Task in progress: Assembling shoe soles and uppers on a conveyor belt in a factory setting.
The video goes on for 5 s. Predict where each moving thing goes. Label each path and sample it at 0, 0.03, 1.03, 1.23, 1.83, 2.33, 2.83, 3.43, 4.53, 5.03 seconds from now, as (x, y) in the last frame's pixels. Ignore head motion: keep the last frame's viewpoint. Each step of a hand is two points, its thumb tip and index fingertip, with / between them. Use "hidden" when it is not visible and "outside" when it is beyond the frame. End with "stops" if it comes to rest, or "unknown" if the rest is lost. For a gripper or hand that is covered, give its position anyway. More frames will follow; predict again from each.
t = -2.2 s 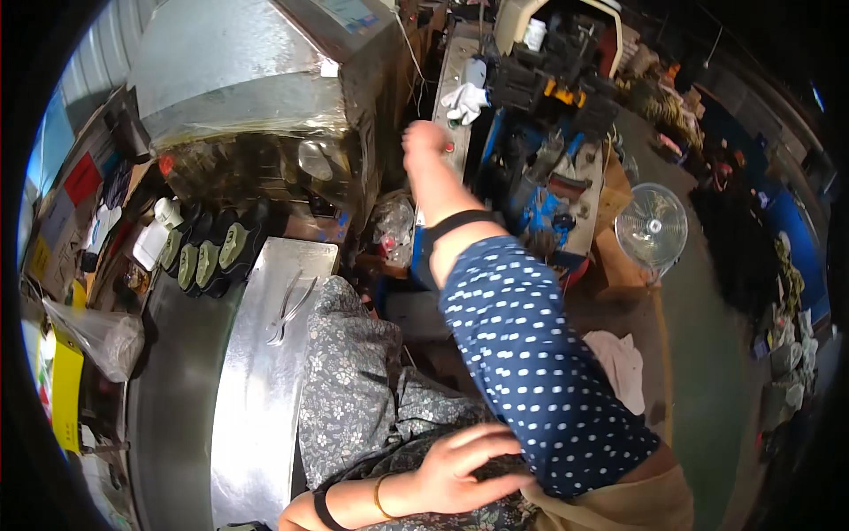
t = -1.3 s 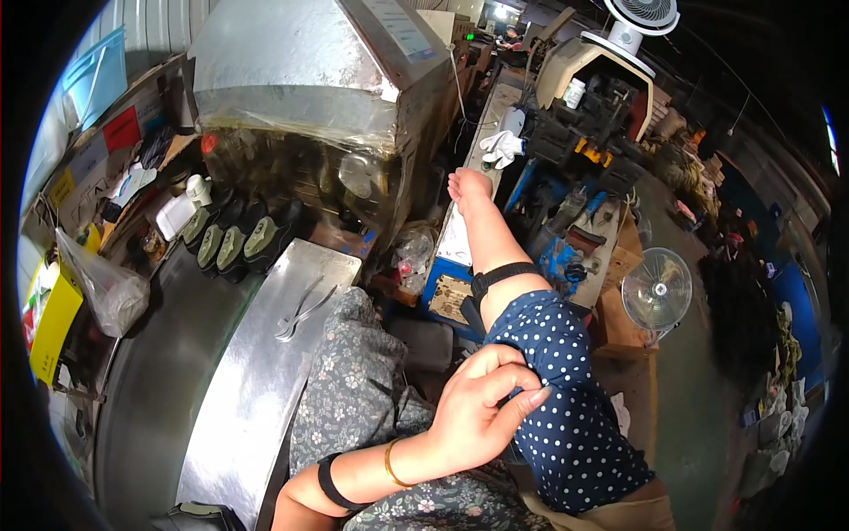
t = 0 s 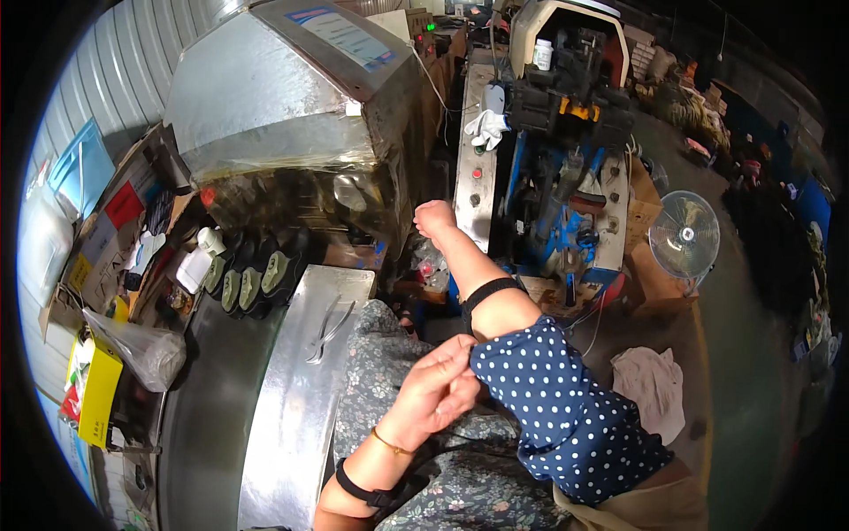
black shoe on a last with white insole: outside outside outside outside outside outside (293, 405) (382, 412) (402, 403) (401, 400)
left hand: (463, 351)/(477, 345) (459, 347)/(475, 337) (445, 369)/(445, 369) (381, 430)/(385, 430) (305, 404)/(290, 390) outside (312, 472)/(316, 460) (346, 354)/(367, 354) (379, 372)/(353, 347) (381, 366)/(360, 343)
right hand: (419, 213)/(413, 215) (418, 214)/(412, 216) (411, 195)/(410, 195) (425, 320)/(422, 322) (484, 424)/(481, 407) (467, 425)/(467, 409) (365, 337)/(361, 327) (376, 386)/(363, 366) (435, 366)/(405, 389) (414, 390)/(416, 370)

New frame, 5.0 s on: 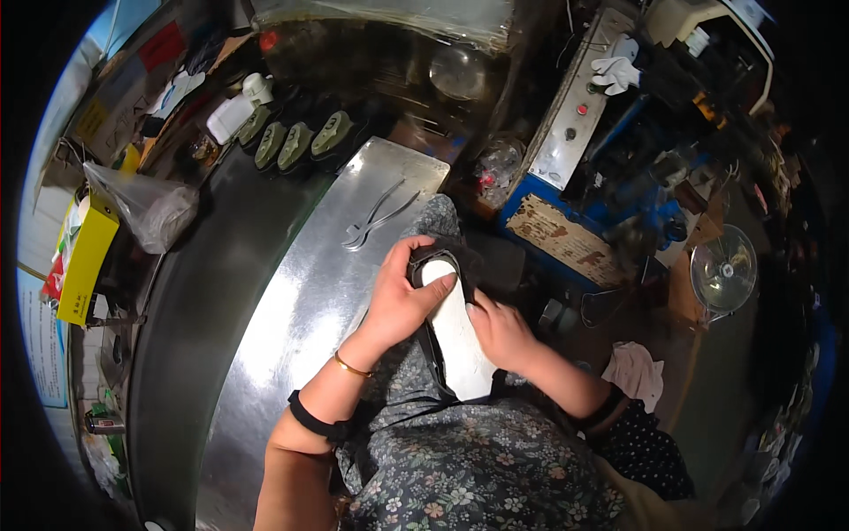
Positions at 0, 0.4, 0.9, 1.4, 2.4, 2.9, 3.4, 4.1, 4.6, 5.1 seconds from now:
black shoe on a last with white insole: (458, 328) (433, 337) (433, 339) (439, 349) (433, 345) (440, 345) (511, 339) (460, 189) (397, 119) (412, 118)
left hand: (448, 282)/(430, 246) (392, 294)/(388, 282) (420, 358)/(393, 324) (452, 280)/(445, 261) (451, 336)/(418, 250) (467, 323)/(431, 245) (512, 381)/(509, 296) (325, 274)/(324, 266) (321, 267)/(319, 256) (328, 265)/(324, 255)
right hand: (467, 317)/(472, 293) (453, 336)/(457, 296) (453, 353)/(467, 310) (487, 256)/(448, 242) (443, 294)/(431, 254) (468, 253)/(440, 249) (517, 268)/(470, 270) (539, 191)/(513, 187) (399, 161)/(410, 160) (401, 145)/(431, 123)

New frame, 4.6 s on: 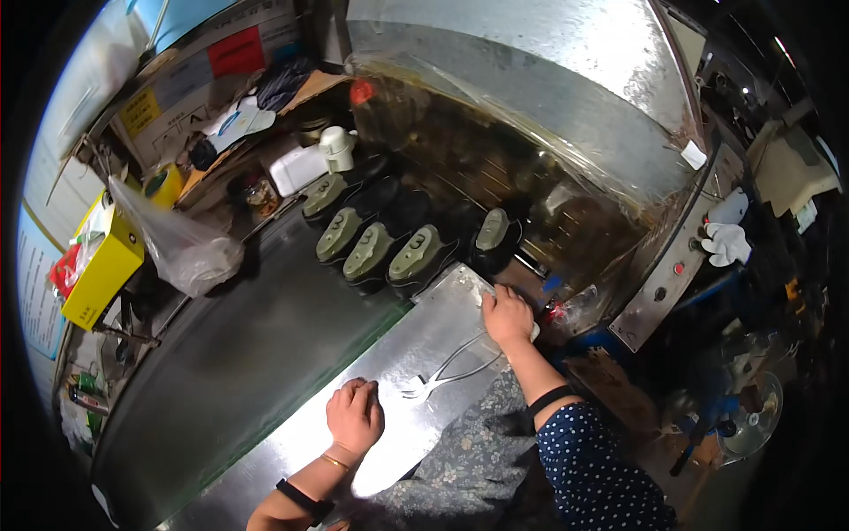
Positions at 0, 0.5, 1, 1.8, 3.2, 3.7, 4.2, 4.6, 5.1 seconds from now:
black shoe on a last with white insole: (496, 242) (513, 246) (515, 239) hidden hidden hidden hidden hidden hidden
left hand: (375, 398)/(375, 387) (382, 398)/(381, 387) (378, 407)/(379, 390) (392, 402)/(392, 387) outside unknown
right hand: (487, 294)/(499, 293) (494, 275)/(531, 254) (505, 269)/(509, 232) (540, 392)/(537, 384) (472, 489)/(480, 469) (474, 490)/(482, 469) (469, 474)/(480, 451) (471, 479)/(471, 455) (468, 462)/(463, 442)

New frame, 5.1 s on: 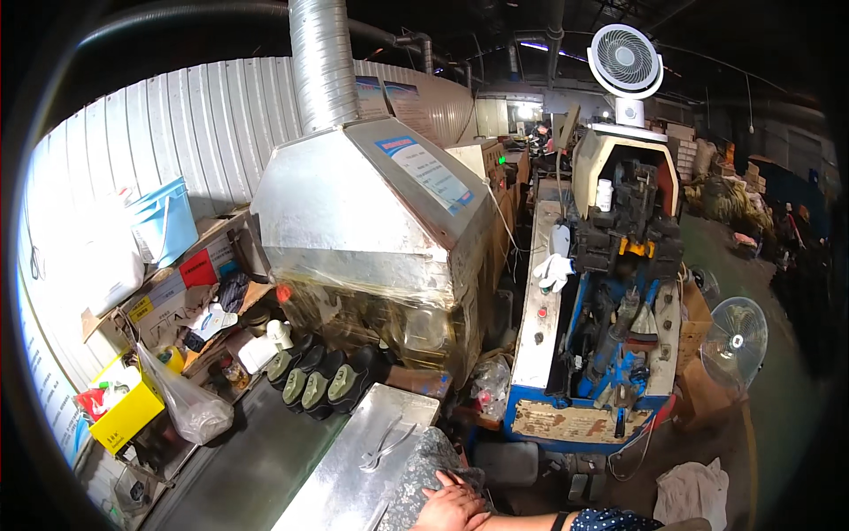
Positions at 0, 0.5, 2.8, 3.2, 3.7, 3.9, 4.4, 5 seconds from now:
black shoe on a last with white insole: hidden hidden outside outside (405, 511) outside (452, 525) outside
left hand: (488, 516)/(480, 504) (487, 518)/(481, 504) outside outside outside/(363, 513) outside/(399, 477) (398, 481)/(412, 474) (431, 499)/(413, 475)
right hand: (428, 505)/(417, 491) (432, 503)/(424, 490) (444, 499)/(437, 478) (440, 504)/(434, 484) (392, 479)/(387, 451) (416, 519)/(407, 495) (421, 503)/(409, 479) (463, 500)/(452, 502)

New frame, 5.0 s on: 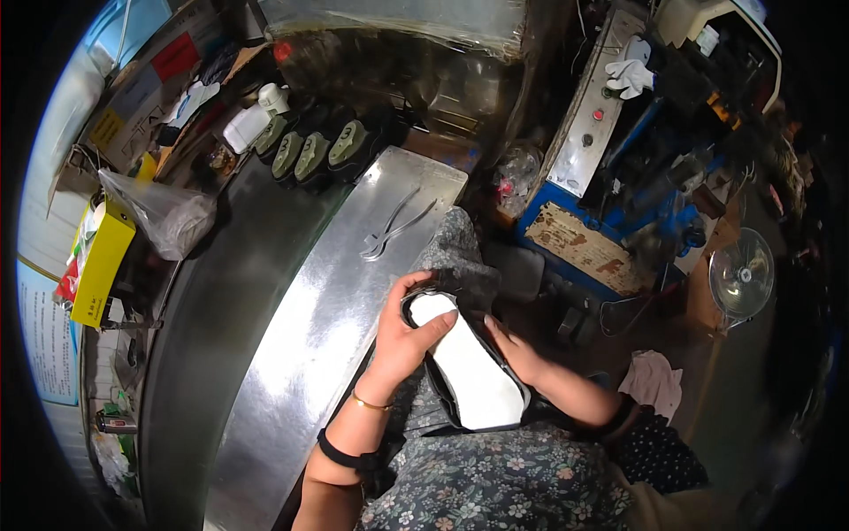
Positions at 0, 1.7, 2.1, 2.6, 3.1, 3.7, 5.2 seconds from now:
black shoe on a last with white insole: (467, 364) (436, 340) (438, 341) (458, 353) (452, 346) (454, 351) (389, 344)
metal lasting pliers: (394, 227) (394, 227) (394, 227) (394, 227) (394, 227) (394, 227) (322, 258)
left hand: (455, 318)/(433, 277) (404, 288)/(400, 307) (399, 355)/(401, 335) (451, 273)/(455, 265) (447, 285)/(448, 259) (473, 326)/(459, 262) (368, 309)/(336, 299)
right hand: (488, 321)/(470, 318) (455, 347)/(468, 305) (459, 364)/(472, 315) (499, 269)/(470, 247) (460, 262)/(435, 265) (469, 283)/(450, 263) (360, 258)/(375, 262)

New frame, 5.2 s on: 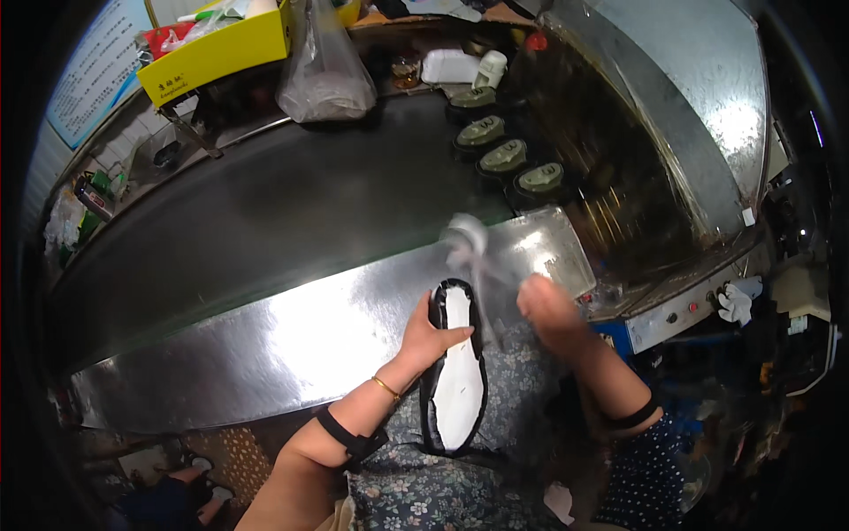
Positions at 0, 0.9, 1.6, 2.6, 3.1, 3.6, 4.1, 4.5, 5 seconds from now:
black shoe on a last with white insole: (455, 368) (448, 366) (443, 370) (444, 366) (443, 368) (442, 363) (437, 367) (454, 364) (588, 336)
metal lasting pliers: (478, 265) (548, 205) (472, 260) (477, 313) (470, 312) (441, 401) (463, 335) (485, 259) (519, 280)
left hand: (471, 333)/(436, 293) (454, 391)/(419, 339) (449, 394)/(415, 346) (451, 391)/(416, 342) (455, 417)/(404, 355) (453, 421)/(399, 362) (446, 415)/(403, 364) (440, 425)/(410, 351) (538, 369)/(556, 322)
right hand: (518, 300)/(524, 311) (578, 270)/(545, 281) (487, 318)/(495, 331) (486, 341)/(481, 356) (482, 337)/(485, 350) (478, 434)/(486, 426) (488, 360)/(500, 354) (507, 272)/(499, 273) (644, 374)/(619, 356)

